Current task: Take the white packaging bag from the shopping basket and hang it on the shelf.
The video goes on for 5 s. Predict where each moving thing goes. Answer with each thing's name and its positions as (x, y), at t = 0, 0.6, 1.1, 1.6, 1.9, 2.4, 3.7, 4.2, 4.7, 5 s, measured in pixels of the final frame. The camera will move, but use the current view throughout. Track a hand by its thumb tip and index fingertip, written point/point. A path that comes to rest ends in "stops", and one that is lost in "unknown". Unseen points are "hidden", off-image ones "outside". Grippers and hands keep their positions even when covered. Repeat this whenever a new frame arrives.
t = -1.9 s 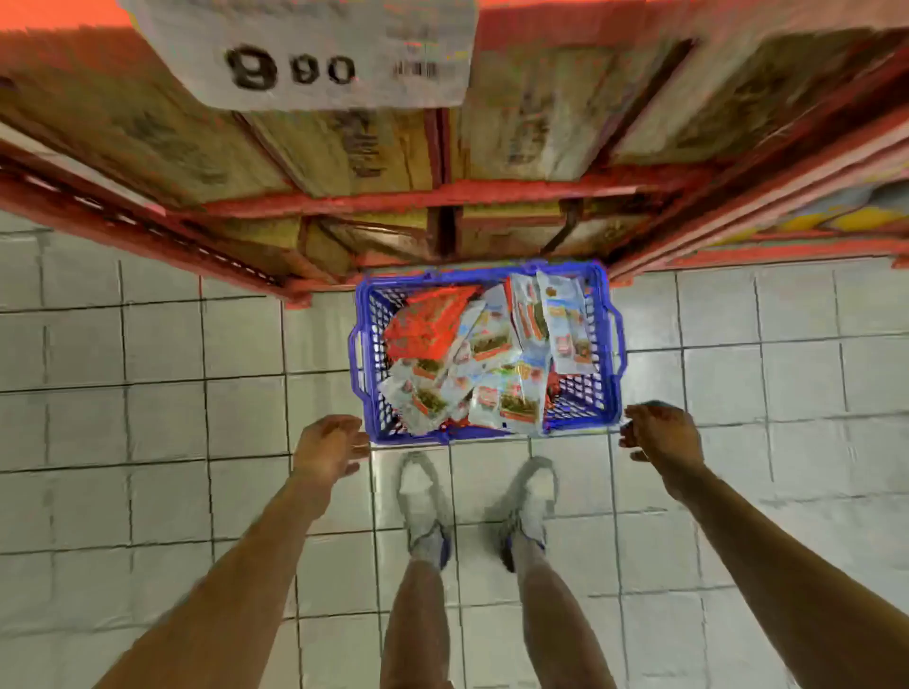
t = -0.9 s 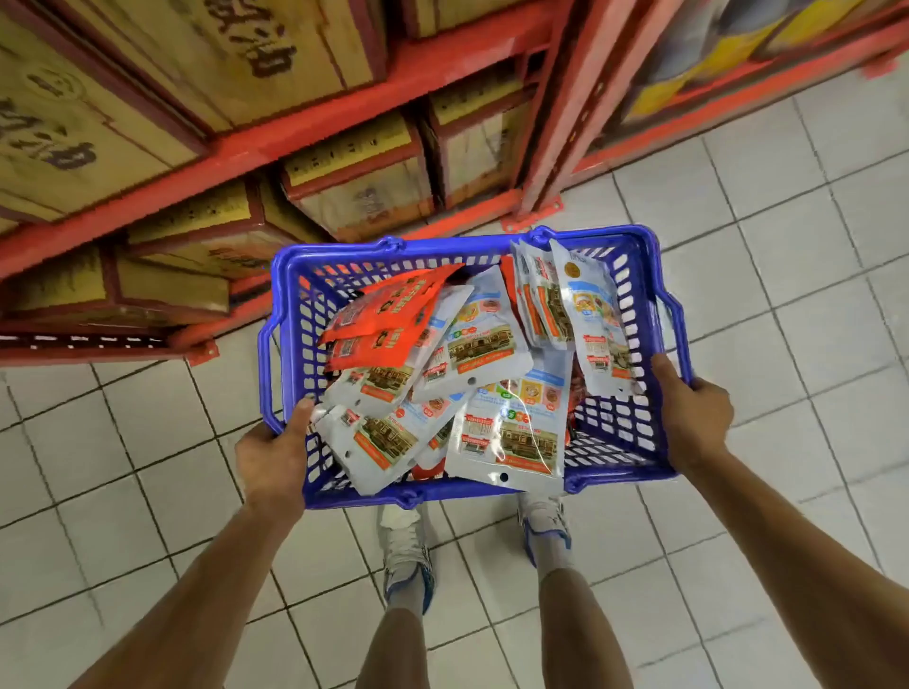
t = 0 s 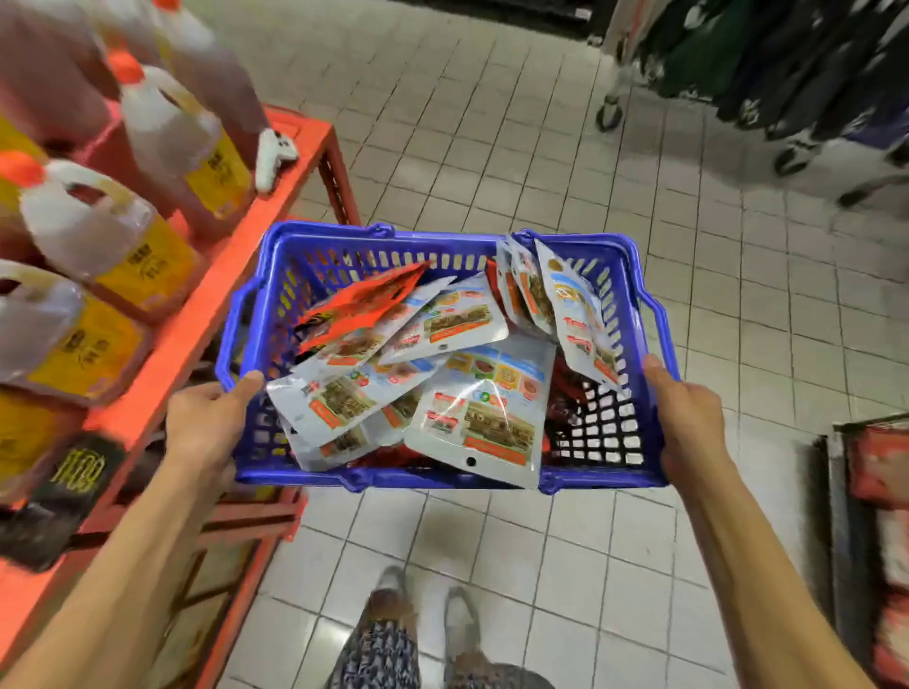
blue shopping basket: (449, 358) (469, 46) outside outside outside outside outside outside stops
white seasoning bag: (578, 315) (578, 315) (578, 315) (578, 315) (578, 315) (578, 315) (578, 315) outside outside outside
white seasoning bag: (483, 409) (483, 409) (483, 409) (483, 409) (483, 409) (483, 409) (483, 409) (483, 409) (483, 409) outside
left hand: (261, 363)/(254, 387) (317, 31)/(310, 36) outside outside outside outside outside outside outside outside
right hand: (648, 346)/(641, 384) (620, 94)/(620, 116) outside outside outside outside outside outside outside (489, 3)/outside

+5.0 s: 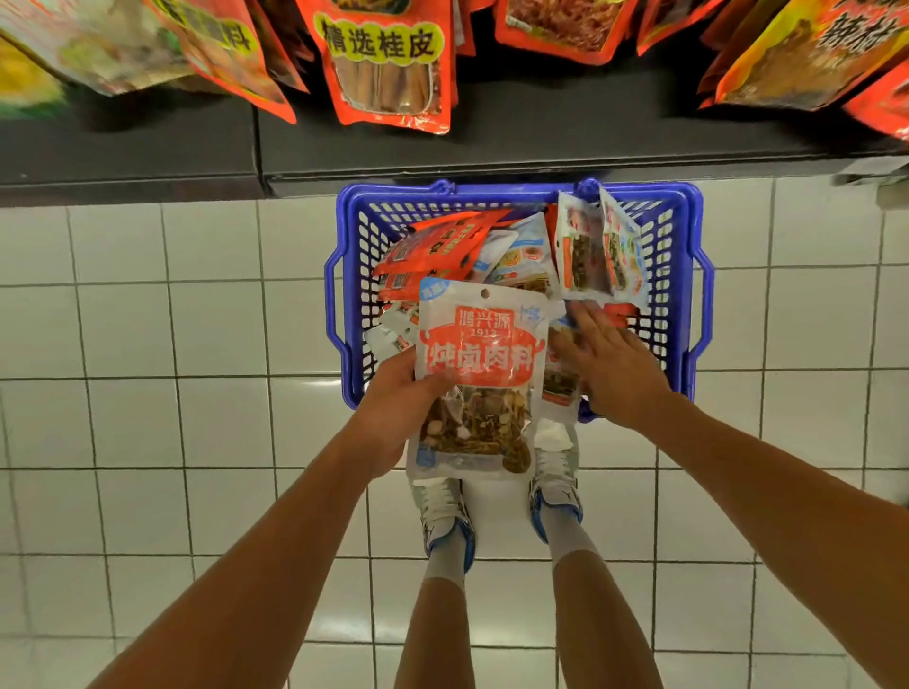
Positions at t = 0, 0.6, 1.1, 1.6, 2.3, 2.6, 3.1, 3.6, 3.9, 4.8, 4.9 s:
white seasoning bag: (479, 378) (357, 291) hidden hidden hidden hidden hidden hidden hidden hidden hidden
white seasoning bag: (562, 372) (669, 265) hidden hidden hidden hidden hidden hidden hidden hidden hidden
left hand: (454, 366)/(456, 350) (288, 283)/(317, 255) unknown
right hand: (579, 393)/(553, 330) (757, 198)/(714, 220) unknown

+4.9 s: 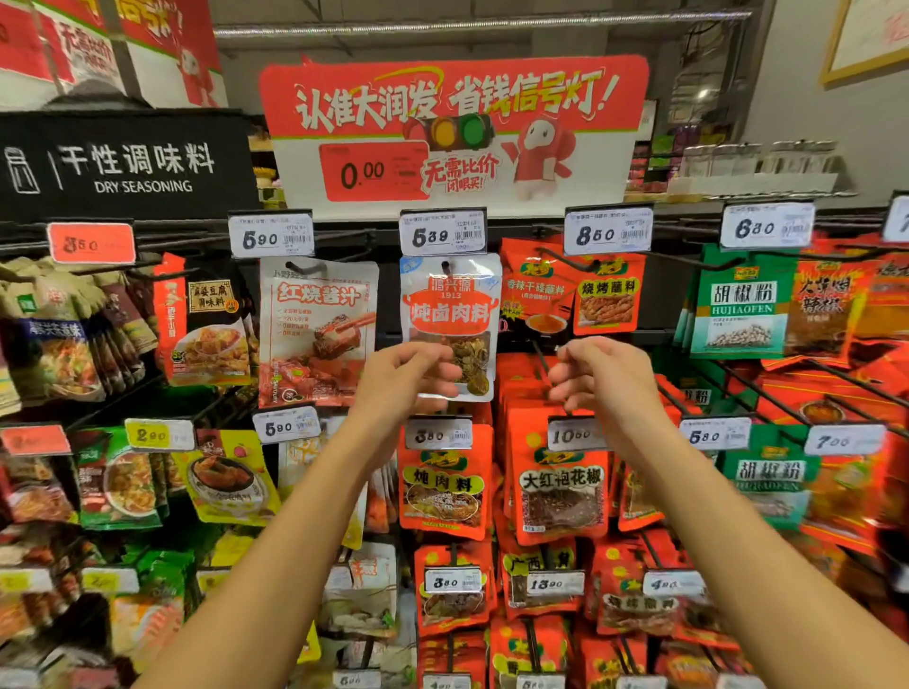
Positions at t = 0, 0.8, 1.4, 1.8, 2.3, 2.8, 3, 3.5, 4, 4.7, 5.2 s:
white seasoning bag: hidden hidden outside outside outside outside outside outside (437, 452) (398, 383) (404, 371)
white seasoning bag: hidden outside outside outside outside outside outside outside (584, 424) (482, 350) (487, 347)
left hand: (436, 351)/(453, 358) outside outside outside outside outside outside outside/(558, 677) (425, 434)/(415, 421) (379, 342)/(377, 340) (377, 325)/(380, 327)
right hand: (568, 354)/(558, 362) outside outside outside outside outside outside (703, 646)/(698, 635) (607, 371)/(599, 374) (472, 293)/(467, 311) (473, 291)/(467, 307)

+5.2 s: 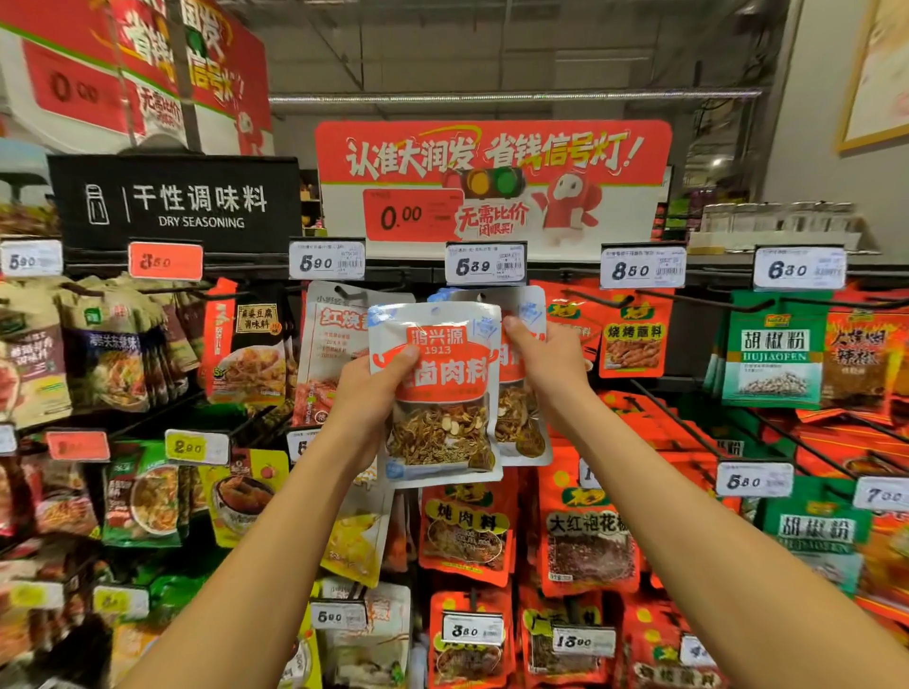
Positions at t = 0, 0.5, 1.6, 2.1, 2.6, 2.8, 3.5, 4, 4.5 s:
white seasoning bag: (438, 393) (474, 381) (483, 367) (483, 357) stops
white seasoning bag: (517, 376) (543, 407) hidden hidden hidden hidden hidden hidden hidden
left hand: (415, 346)/(416, 350) (451, 319)/(456, 335) (464, 360)/(450, 337) (440, 345)/(434, 337) (525, 589)/(546, 596) outside outside outside outside
right hand: (507, 320)/(500, 335) (535, 296)/(513, 326) (511, 342)/(529, 340) (547, 354)/(545, 360) (694, 607)/(699, 626) outside outside outside outside

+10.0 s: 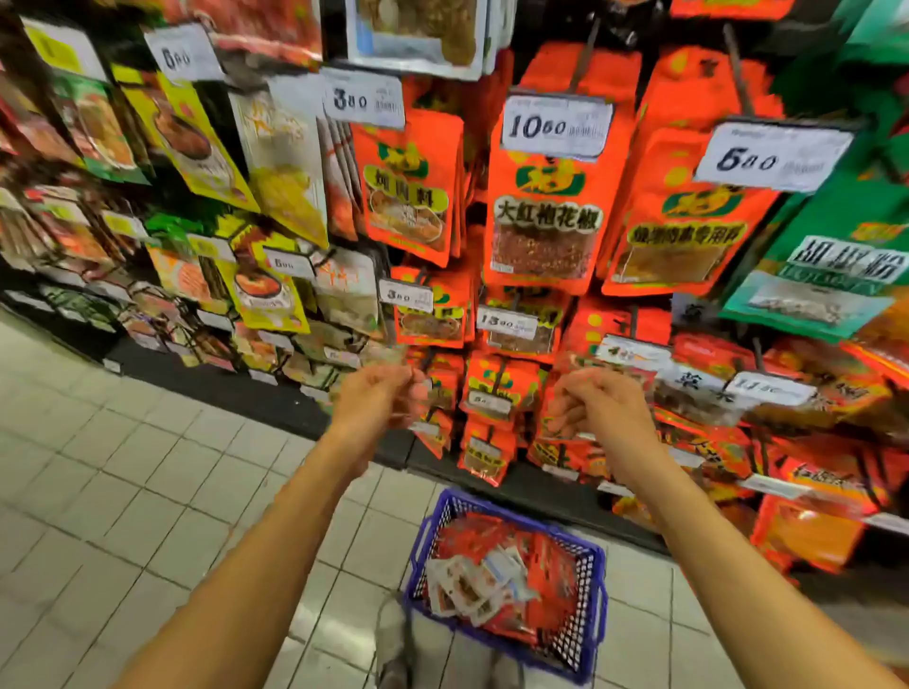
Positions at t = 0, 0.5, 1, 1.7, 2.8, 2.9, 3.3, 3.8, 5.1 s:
white seasoning bag: (476, 587) (476, 587) (467, 594) (437, 589) (438, 438) (431, 407) (357, 207) outside outside
white seasoning bag: hidden hidden (434, 584) (494, 585) (530, 437) (534, 406) (542, 201) outside (452, 26)
left hand: (405, 375)/(423, 385) (426, 564)/(433, 563) (432, 618)/(432, 614) (433, 595)/(434, 588) (426, 422)/(428, 416) (418, 380)/(420, 374) (317, 137)/(325, 117) outside outside
right hand: (569, 388)/(558, 397) (516, 561)/(514, 576) (489, 615)/(482, 584) (494, 614)/(490, 582) (527, 405)/(528, 390) (533, 371)/(532, 358) (547, 84)/(546, 93) outside outside

